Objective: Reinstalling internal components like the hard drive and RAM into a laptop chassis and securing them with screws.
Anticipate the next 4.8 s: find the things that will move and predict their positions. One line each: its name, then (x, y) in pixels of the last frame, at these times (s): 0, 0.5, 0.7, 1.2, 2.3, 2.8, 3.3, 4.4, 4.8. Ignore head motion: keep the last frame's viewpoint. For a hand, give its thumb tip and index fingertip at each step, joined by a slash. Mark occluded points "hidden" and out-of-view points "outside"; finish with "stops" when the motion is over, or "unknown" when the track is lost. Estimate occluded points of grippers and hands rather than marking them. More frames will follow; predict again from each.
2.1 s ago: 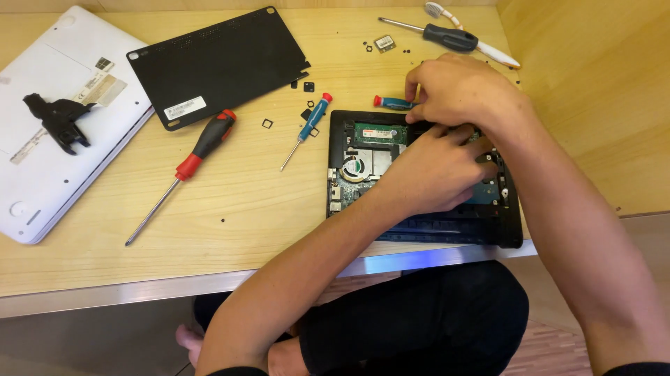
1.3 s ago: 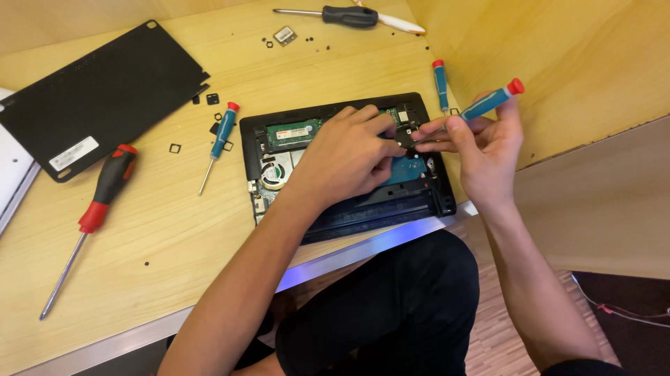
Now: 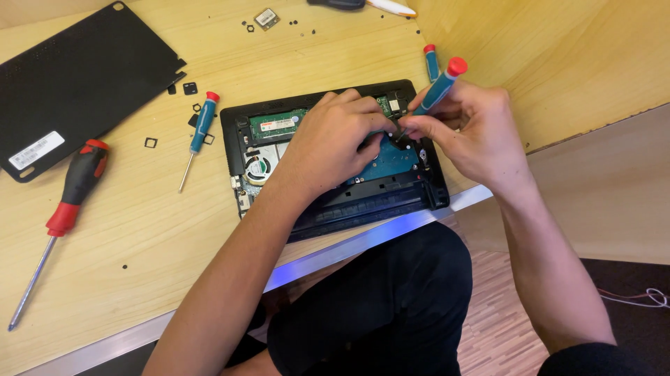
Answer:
small blue screwdriver with red cap: (434, 94) (439, 102) (447, 108) (430, 98) hidden hidden hidden (422, 84) (412, 73)
black laptop with exposed internals: (333, 163) (333, 163) (333, 163) (333, 163) (333, 163) (333, 163) (333, 163) (328, 178) (315, 177)
left hand: (378, 135)/(393, 133) (392, 142)/(393, 136) (414, 140)/(412, 133) (416, 134)/(413, 124) (425, 131)/(416, 132) (405, 145)/(399, 141) (404, 140)/(406, 137) (290, 269)/(277, 214) (271, 258)/(263, 210)
right hand: (403, 126)/(411, 108) (394, 125)/(424, 117) (395, 121)/(430, 124) (389, 123)/(417, 105) (422, 97)/(433, 88) unknown

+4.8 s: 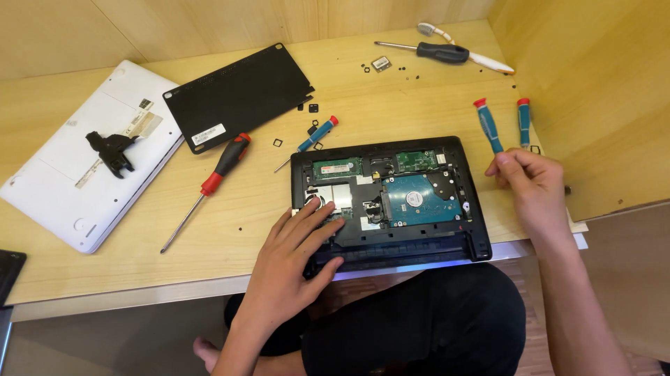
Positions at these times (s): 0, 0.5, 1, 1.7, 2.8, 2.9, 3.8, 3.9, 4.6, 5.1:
small blue screwdriver with red cap: (491, 134) (466, 144) stops
small blue screwdriver with red cap: (310, 141) (310, 141) (297, 142) (303, 147) (298, 116) (299, 115) (304, 113) stops
left hand: (342, 259)/(344, 221) (288, 183)/(285, 161) (265, 172)/(267, 152) (282, 159)/(281, 160) (297, 140)/(296, 140) (297, 139)/(294, 142) (283, 147)/(296, 145) (285, 147)/(299, 147) (301, 155)/(322, 155) (296, 158)/(330, 141)
right hand: (500, 154)/(488, 174) (476, 163)/(490, 185) (474, 165)/(483, 179) (474, 167)/(485, 180) (476, 167)/(488, 180) (476, 167)/(487, 180) (482, 167)/(488, 170) stops

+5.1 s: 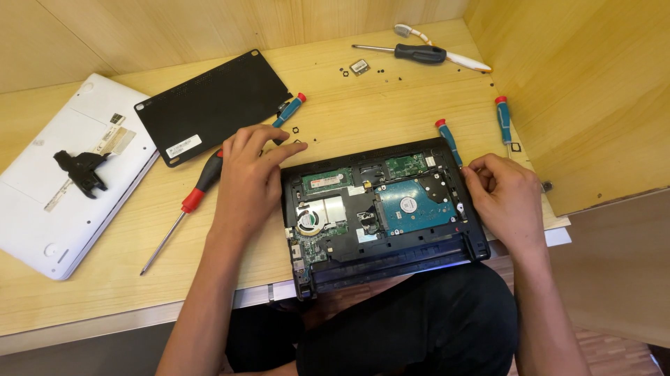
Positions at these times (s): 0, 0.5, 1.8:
left hand: (273, 166)/(307, 149) (388, 253)/(384, 208) (375, 205)/(373, 182)

